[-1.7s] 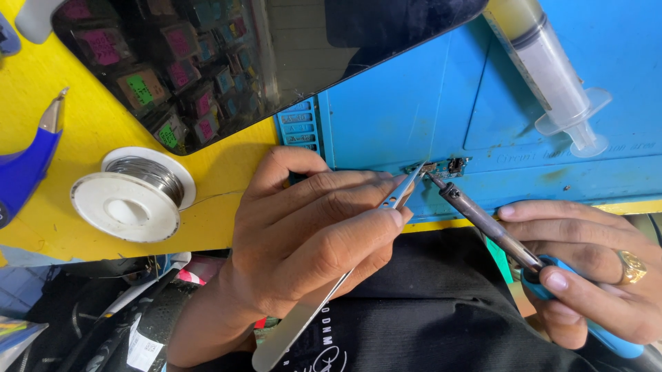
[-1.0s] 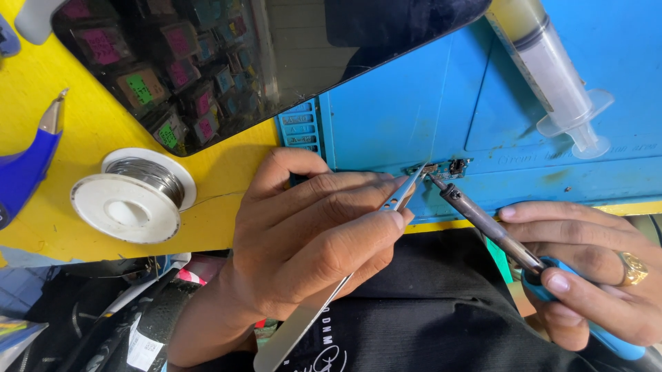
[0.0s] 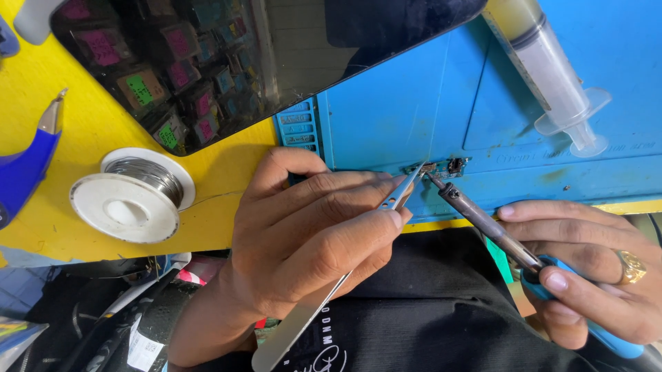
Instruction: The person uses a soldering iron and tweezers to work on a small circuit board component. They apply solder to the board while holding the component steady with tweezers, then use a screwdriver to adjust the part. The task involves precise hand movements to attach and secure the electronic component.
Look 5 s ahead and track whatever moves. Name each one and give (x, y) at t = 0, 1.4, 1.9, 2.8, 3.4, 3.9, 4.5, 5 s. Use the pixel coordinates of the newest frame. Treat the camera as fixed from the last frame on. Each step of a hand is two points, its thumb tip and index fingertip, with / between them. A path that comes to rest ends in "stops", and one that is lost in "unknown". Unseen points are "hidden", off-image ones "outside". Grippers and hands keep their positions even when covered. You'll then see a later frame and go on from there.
blue-handled soldering iron: (533, 265) (531, 266) (528, 261) (528, 261) (527, 261) (527, 261) (530, 261) (563, 277)
silver perforated tweezers: (335, 273) (336, 260) (337, 274) (339, 275) (336, 274) (336, 272) (337, 272) (331, 251)
left hand: (400, 212)/(393, 219) (398, 211)/(395, 213) (399, 203)/(393, 204) (400, 205)/(392, 207) (397, 203)/(389, 206) (397, 204)/(388, 208) (396, 205)/(389, 212) (395, 224)/(379, 225)
right hand: (553, 271)/(531, 260) (556, 309)/(544, 268) (556, 301)/(543, 268) (556, 300)/(545, 269) (550, 299)/(543, 268) (554, 298)/(541, 266) (558, 300)/(545, 267) (593, 305)/(555, 276)

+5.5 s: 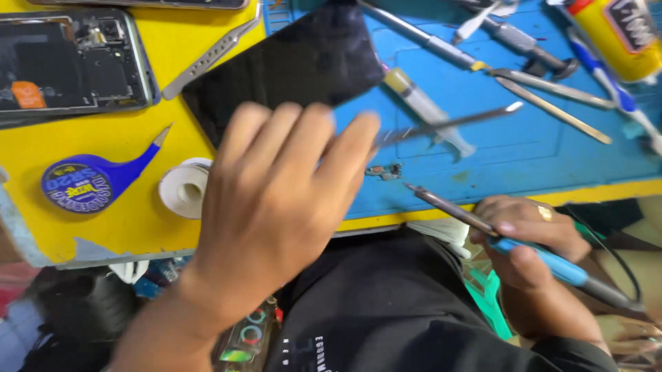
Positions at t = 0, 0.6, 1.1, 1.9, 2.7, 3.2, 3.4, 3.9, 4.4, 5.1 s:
blue-handled soldering iron: (512, 244) (495, 252) (492, 244) (456, 226) (451, 228) (450, 229) (454, 232) (455, 233) (452, 230) (449, 228)
silver perforated tweezers: (440, 126) (489, 83) (489, 83) (489, 83) (489, 83) hidden hidden hidden hidden hidden
metal pry tool with curved blade: (424, 39) hidden hidden (317, 173) (319, 166) (320, 165) (320, 166) (318, 169) stops
left hand: (372, 135)/(366, 131) (420, 35)/(434, 76) unknown
right hand: (516, 248)/(501, 226) (497, 255)/(485, 234) (497, 250)/(488, 230) (479, 249)/(461, 222) (470, 255)/(453, 221) (468, 252)/(455, 223) (468, 252)/(455, 226) (464, 241)/(454, 230) (469, 251)/(461, 227) (464, 247)/(460, 230)

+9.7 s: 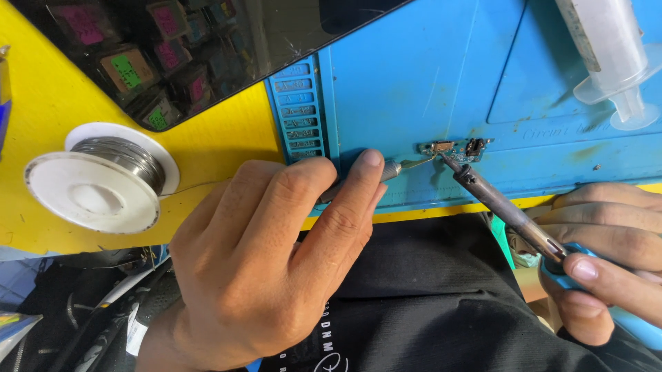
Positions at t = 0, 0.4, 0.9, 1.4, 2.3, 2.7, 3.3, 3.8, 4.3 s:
metal pry tool with curved blade: (339, 190) (340, 189) (340, 189) (340, 199) (405, 190) (407, 191) stops
left hand: (375, 170)/(372, 163) (375, 171)/(371, 163) (377, 172)/(369, 163) (372, 183)/(369, 173) (403, 212)/(396, 183) stops
right hand: (587, 287)/(562, 251) (601, 312)/(588, 262) (600, 311)/(586, 261) (590, 305)/(578, 259) (574, 296)/(573, 257) (573, 296)/(570, 254) (570, 293)/(562, 246) (578, 292)/(569, 249) (574, 288)/(561, 247)

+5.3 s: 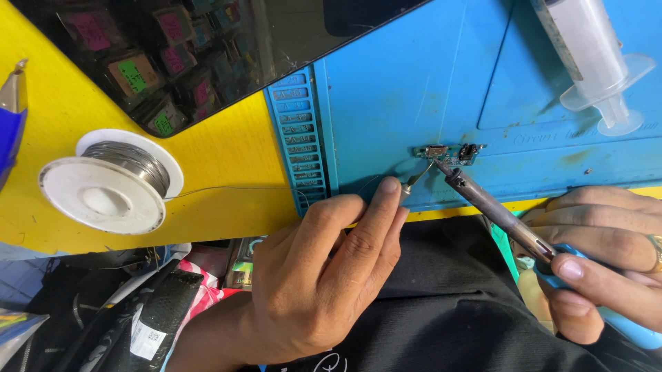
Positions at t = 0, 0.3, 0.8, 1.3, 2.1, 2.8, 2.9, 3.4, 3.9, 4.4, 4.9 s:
blue-handled soldering iron: (548, 255) (548, 255) (548, 254) (549, 254) (550, 254) (550, 255) (550, 255) (549, 253) (549, 254) (550, 255) (574, 263)
right hand: (563, 284)/(544, 242) (563, 285)/(546, 243) (561, 274)/(539, 239) (571, 291)/(560, 255) (564, 288)/(558, 249) (571, 290)/(557, 249) (573, 295)/(565, 258) (568, 292)/(561, 255) (567, 281)/(552, 247) (577, 295)/(569, 259) (605, 299)/(566, 258)

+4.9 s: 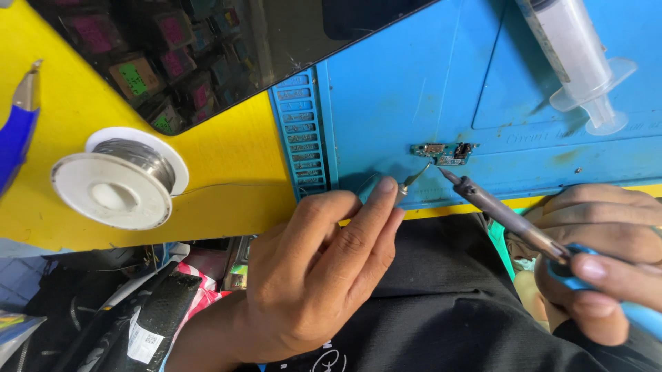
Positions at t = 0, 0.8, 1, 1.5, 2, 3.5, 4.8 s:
blue-handled soldering iron: (564, 257) outside (644, 293) (579, 269) (549, 261) (546, 257) (544, 257)
left hand: (396, 211)/(388, 183) (616, 167)/(600, 211) (412, 202)/(431, 196) (394, 163)/(410, 178) (386, 140)/(397, 159) (384, 130)/(398, 154) (391, 131)/(399, 152)
right hand: (592, 290)/(557, 253) (661, 329)/outside (658, 313)/outside (603, 261)/(541, 252) (575, 305)/(561, 264) (570, 274)/(538, 248) (568, 268)/(535, 245)

